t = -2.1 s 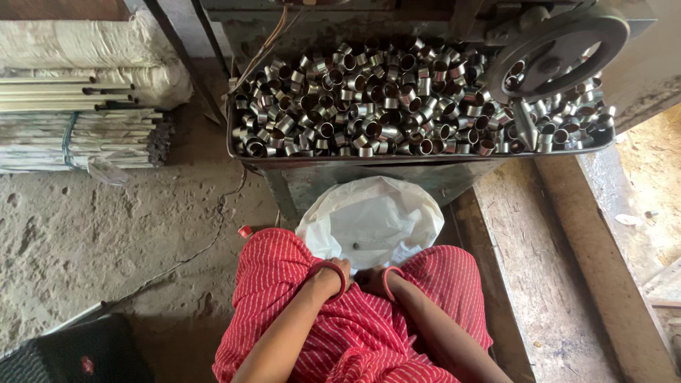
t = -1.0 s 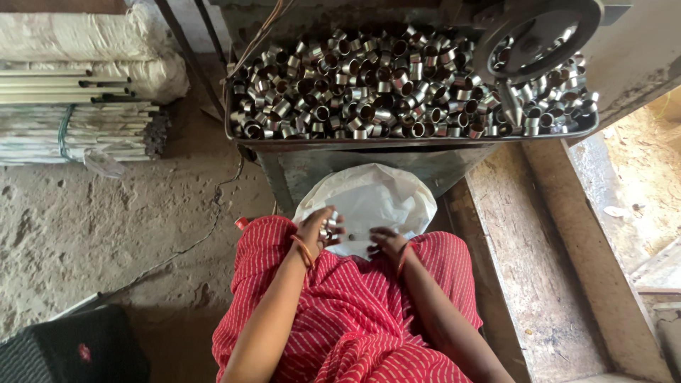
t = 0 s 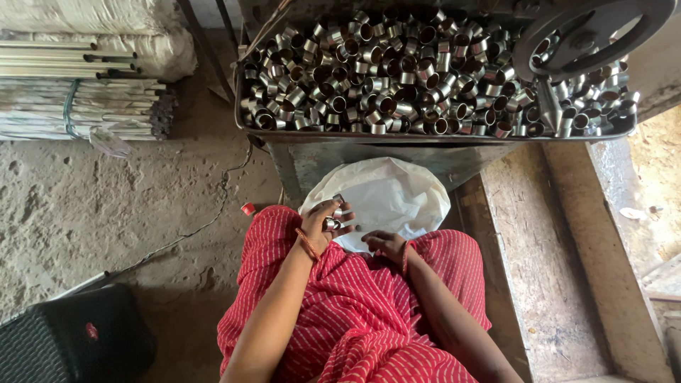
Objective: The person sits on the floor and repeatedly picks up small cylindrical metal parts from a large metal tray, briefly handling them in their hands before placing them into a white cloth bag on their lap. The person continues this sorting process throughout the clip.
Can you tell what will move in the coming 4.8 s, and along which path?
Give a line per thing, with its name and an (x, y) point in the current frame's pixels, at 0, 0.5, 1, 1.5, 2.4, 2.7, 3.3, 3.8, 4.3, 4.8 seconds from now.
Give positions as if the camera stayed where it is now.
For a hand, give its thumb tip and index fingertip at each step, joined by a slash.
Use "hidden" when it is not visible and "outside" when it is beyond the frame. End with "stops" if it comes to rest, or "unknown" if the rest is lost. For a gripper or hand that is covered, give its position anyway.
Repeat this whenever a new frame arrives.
handful of shiny metal rings: (335, 215) (349, 222) (376, 220) (377, 228) (367, 226) (367, 224) (368, 224) (365, 223) (370, 226) (366, 233)
left hand: (334, 204)/(339, 203) (348, 205)/(353, 206) (383, 217)/(382, 216) (371, 207)/(375, 209) (355, 197)/(360, 201) (350, 198)/(357, 201) (354, 202)/(359, 205) (350, 204)/(356, 204) (366, 211)/(368, 214) (366, 213)/(362, 219)
right hand: (370, 239)/(364, 239) (379, 233)/(368, 221) (381, 225)/(370, 221) (388, 217)/(372, 218) (386, 221)/(368, 217) (385, 224)/(368, 216) (384, 223)/(370, 215) (385, 222)/(373, 214) (381, 225)/(370, 216) (374, 231)/(369, 219)

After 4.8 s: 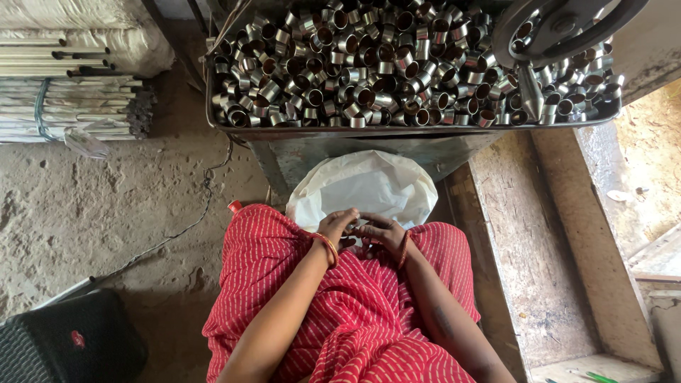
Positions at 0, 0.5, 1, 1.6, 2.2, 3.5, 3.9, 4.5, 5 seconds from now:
handful of shiny metal rings: (355, 230) (350, 227) (347, 229) (347, 226) (344, 227) (377, 218) (384, 219) (386, 219) (388, 224)
left hand: (355, 209)/(352, 216) (345, 206)/(350, 212) (340, 212)/(348, 210) (336, 209)/(345, 206) (343, 217)/(342, 208) (344, 190)/(349, 189) (276, 116)/(244, 91) (282, 102)/(258, 64) (221, 48)/(227, 49)
right hand: (363, 228)/(358, 215) (366, 225)/(358, 216) (366, 225)/(357, 216) (368, 222)/(359, 216) (361, 232)/(357, 216) (393, 201)/(372, 202) (397, 197)/(374, 201) (395, 198)/(374, 200) (394, 205)/(377, 205)

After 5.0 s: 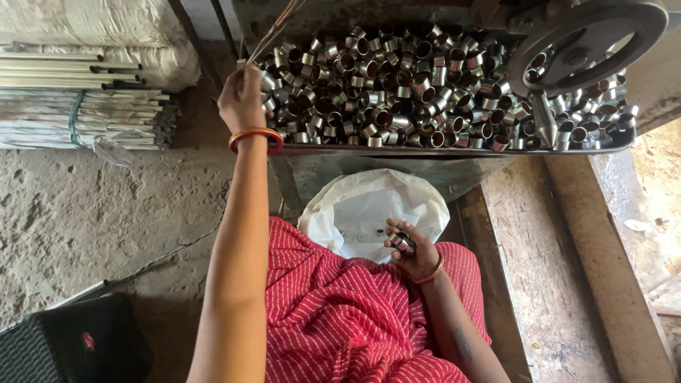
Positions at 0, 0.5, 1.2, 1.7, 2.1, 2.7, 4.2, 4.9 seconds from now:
handful of shiny metal rings: (401, 242) (402, 226) (400, 245) (413, 227) (412, 209) hidden hidden hidden
handful of shiny metal rings: (251, 83) (355, 185) (373, 233) (362, 235) (359, 237) (366, 227) hidden hidden
left hand: (252, 68)/(257, 70) (339, 162)/(355, 164) (372, 214)/(380, 215) (351, 216)/(368, 218) (341, 223)/(366, 225) (353, 208)/(379, 208) (345, 162)/(337, 144) (295, 124)/(283, 111)
right hand: (408, 222)/(390, 222) (417, 208)/(397, 198) (402, 219)/(384, 223) (432, 211)/(408, 207) (425, 196)/(405, 192) (453, 230)/(432, 229) (426, 226)/(408, 232) (420, 228)/(408, 239)

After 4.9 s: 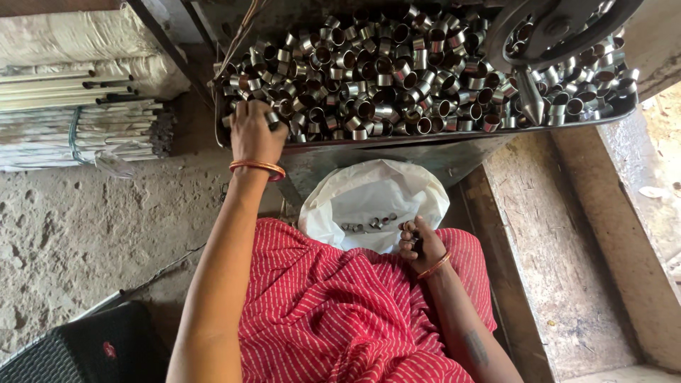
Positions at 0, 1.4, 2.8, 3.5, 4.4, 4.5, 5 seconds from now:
handful of shiny metal rings: (264, 117) (397, 230) (370, 220) hidden hidden hidden hidden
handful of shiny metal rings: hidden hidden hidden (239, 108) (369, 202) (377, 213) (377, 234)
left hand: (279, 123)/(266, 111) (284, 135)/(272, 124) (292, 131)/(254, 90) (260, 130)/(260, 111) (370, 192)/(373, 180) (381, 210)/(384, 194) (369, 220)/(373, 210)
right hand: (419, 216)/(408, 228) (420, 214)/(393, 213) (408, 206)/(409, 196) (417, 209)/(394, 206) (413, 187)/(370, 183) (409, 192)/(371, 189) (397, 214)/(371, 209)

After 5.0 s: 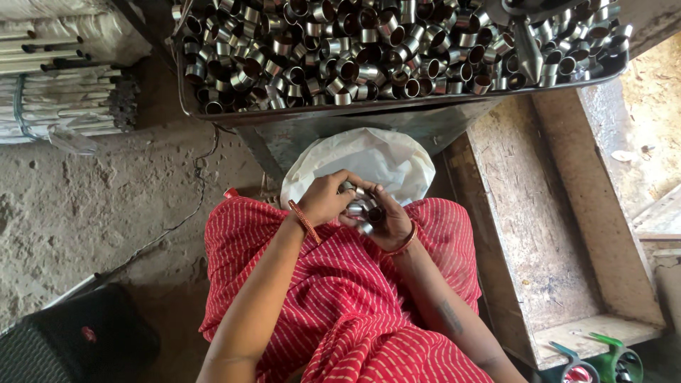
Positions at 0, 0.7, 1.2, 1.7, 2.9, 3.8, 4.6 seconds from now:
handful of shiny metal rings: (361, 206) (338, 194) hidden hidden hidden hidden hidden
handful of shiny metal rings: hidden hidden hidden hidden outside outside (369, 186)
left hand: (352, 192)/(357, 182) (345, 195)/(346, 192) (347, 232)/(347, 229) (340, 218)/(338, 213) (342, 218)/(340, 217) (348, 162)/(360, 166) (353, 177)/(365, 180)
right hand: (381, 185)/(354, 181) (363, 209)/(358, 213) (369, 169)/(376, 156) (384, 69)/outside outside outside (391, 145)/(381, 160)

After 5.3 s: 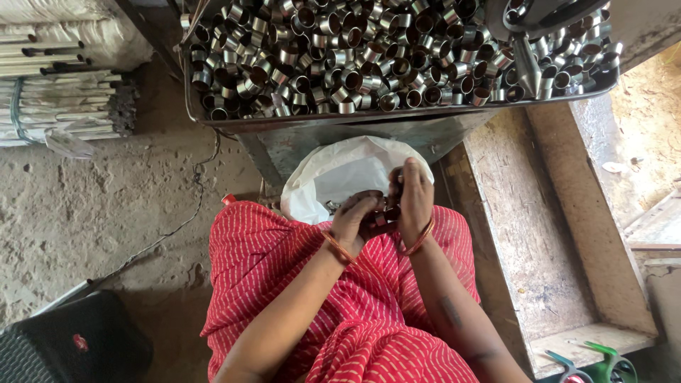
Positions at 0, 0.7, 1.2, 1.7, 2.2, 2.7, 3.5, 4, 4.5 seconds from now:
handful of shiny metal rings: hidden hidden hidden hidden hidden hidden (217, 56) (344, 172) (361, 199)
left hand: (371, 199)/(378, 194) (367, 195)/(374, 186) (369, 185)/(359, 179) (380, 210)/(364, 196) (355, 195)/(354, 188) (302, 112)/(298, 100) (227, 57)/(204, 31) (335, 169)/(344, 151) (352, 192)/(352, 182)
right hand: (412, 159)/(402, 175) (423, 185)/(414, 195) (389, 196)/(384, 201) (384, 189)/(365, 196) (391, 190)/(385, 197) (386, 190)/(381, 192) (383, 190)/(375, 190) stops

